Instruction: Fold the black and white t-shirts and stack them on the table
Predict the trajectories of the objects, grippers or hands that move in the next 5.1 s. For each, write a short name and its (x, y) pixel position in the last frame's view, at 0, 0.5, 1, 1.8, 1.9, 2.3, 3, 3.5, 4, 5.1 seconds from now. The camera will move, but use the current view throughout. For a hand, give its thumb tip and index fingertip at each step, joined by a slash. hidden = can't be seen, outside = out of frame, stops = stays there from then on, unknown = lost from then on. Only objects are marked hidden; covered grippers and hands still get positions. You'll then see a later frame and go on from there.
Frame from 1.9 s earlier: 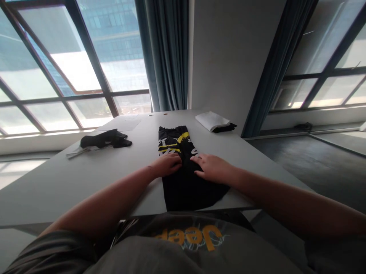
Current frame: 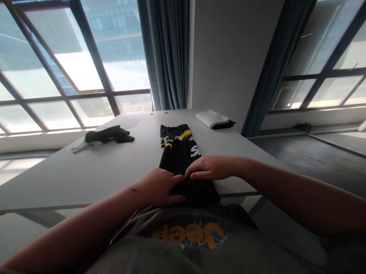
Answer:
left hand: (183, 198)/(182, 183) (186, 198)/(184, 198) (174, 164)/(175, 156) (163, 150)/(165, 148) (164, 154)/(165, 152) (162, 185)/(165, 174) (153, 189)/(169, 186) (161, 182)/(170, 186) (166, 161)/(169, 159) (169, 167)/(173, 154)
right hand: (192, 178)/(185, 178) (188, 156)/(183, 159) (182, 159)/(176, 154) (179, 148)/(180, 140) (181, 149)/(181, 142) (203, 183)/(192, 170) (210, 175)/(195, 176) (205, 181)/(193, 182) (196, 156)/(197, 161) (188, 157)/(184, 149)

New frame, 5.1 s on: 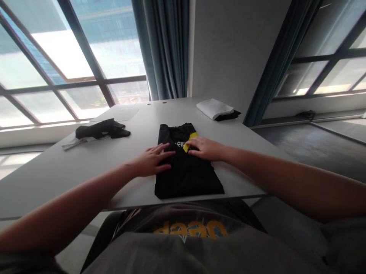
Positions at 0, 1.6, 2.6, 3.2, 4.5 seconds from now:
black t-shirt with yellow and white print: (185, 161) (183, 164) (184, 170) stops
left hand: (168, 165)/(172, 151) (160, 137)/(159, 133) (168, 152)/(168, 144) (160, 160)/(164, 151) (170, 184)/(183, 170)
right hand: (189, 154)/(184, 145) (194, 139)/(185, 120) (189, 152)/(186, 142) unknown

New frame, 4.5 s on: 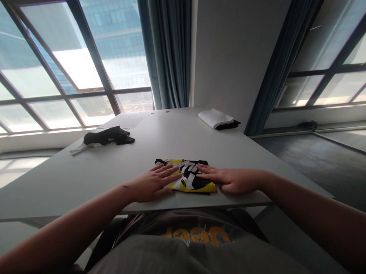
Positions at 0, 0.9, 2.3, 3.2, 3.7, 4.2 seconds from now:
black t-shirt with yellow and white print: (186, 176) (184, 172) (159, 146) (184, 136) (204, 124) (218, 116)
left hand: (172, 189)/(184, 176) (179, 163)/(181, 154) (151, 130)/(152, 131) (166, 156)/(162, 154) (164, 159)/(164, 157) (164, 158)/(164, 157)
right hand: (219, 188)/(196, 176) (190, 148)/(185, 142) (176, 160)/(167, 155) (185, 119)/(180, 118) unknown

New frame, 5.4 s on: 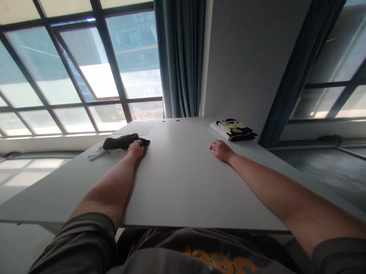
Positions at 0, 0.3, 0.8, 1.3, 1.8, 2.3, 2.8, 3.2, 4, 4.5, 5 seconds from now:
black t-shirt with swoosh logo: (125, 142) (166, 145) (181, 153) (183, 160) (194, 162) (196, 164) (191, 161) (193, 160) (192, 158) (190, 164) (189, 173)
left hand: (145, 145)/(144, 144) (182, 160)/(183, 158) (176, 158)/(178, 155) (180, 160)/(184, 154) (174, 160)/(181, 159) (178, 163)/(181, 163) (173, 151)/(177, 153) (187, 166)/(187, 165) (177, 164)/(184, 162) (181, 157)/(178, 161) (176, 159)/(178, 155)
right hand: (213, 149)/(210, 150) (208, 148)/(204, 146) (193, 163)/(190, 158) (192, 167)/(187, 165) (207, 149)/(204, 149) (208, 148)/(207, 146) (195, 163)/(191, 159) (199, 160)/(197, 159) (199, 159)/(198, 158) (197, 164)/(197, 165) (191, 186)/(192, 186)

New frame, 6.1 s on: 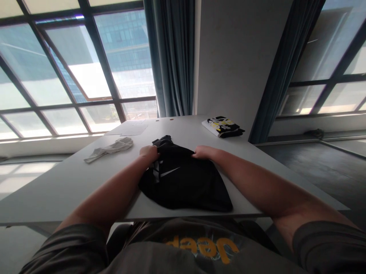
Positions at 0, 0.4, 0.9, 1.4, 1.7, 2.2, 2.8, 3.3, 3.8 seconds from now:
black t-shirt with swoosh logo: (183, 177) (185, 175) (184, 174) (191, 185) (192, 186) (189, 183) (191, 184) (183, 179) (180, 177)
left hand: (159, 154)/(155, 152) (162, 153)/(161, 145) (157, 146)/(157, 144) (158, 139)/(161, 133) (166, 155)/(166, 145) (151, 145)/(155, 137) (171, 159)/(169, 159) (152, 154)/(151, 153) (154, 152)/(155, 153)
right hand: (192, 157)/(196, 158) (188, 155)/(184, 149) (189, 157)/(185, 153) (188, 154)/(195, 155) (191, 148)/(191, 149) (198, 141)/(200, 142) (192, 154)/(189, 150) (212, 141)/(214, 140) (205, 142)/(204, 140)

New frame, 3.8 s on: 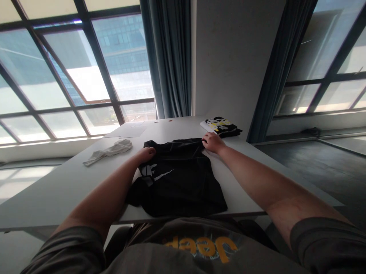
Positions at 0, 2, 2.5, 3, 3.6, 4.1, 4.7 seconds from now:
left hand: (153, 153)/(154, 154) (133, 145)/(133, 143) (155, 145)/(156, 142) (154, 158)/(156, 151) (161, 156)/(161, 154) (156, 155)/(155, 151) (156, 155)/(156, 150)
right hand: (203, 142)/(202, 141) (209, 147)/(210, 144) (207, 146)/(207, 144) (213, 147)/(215, 146) (215, 136)/(215, 137) (215, 137)/(216, 139) (189, 156)/(183, 151)

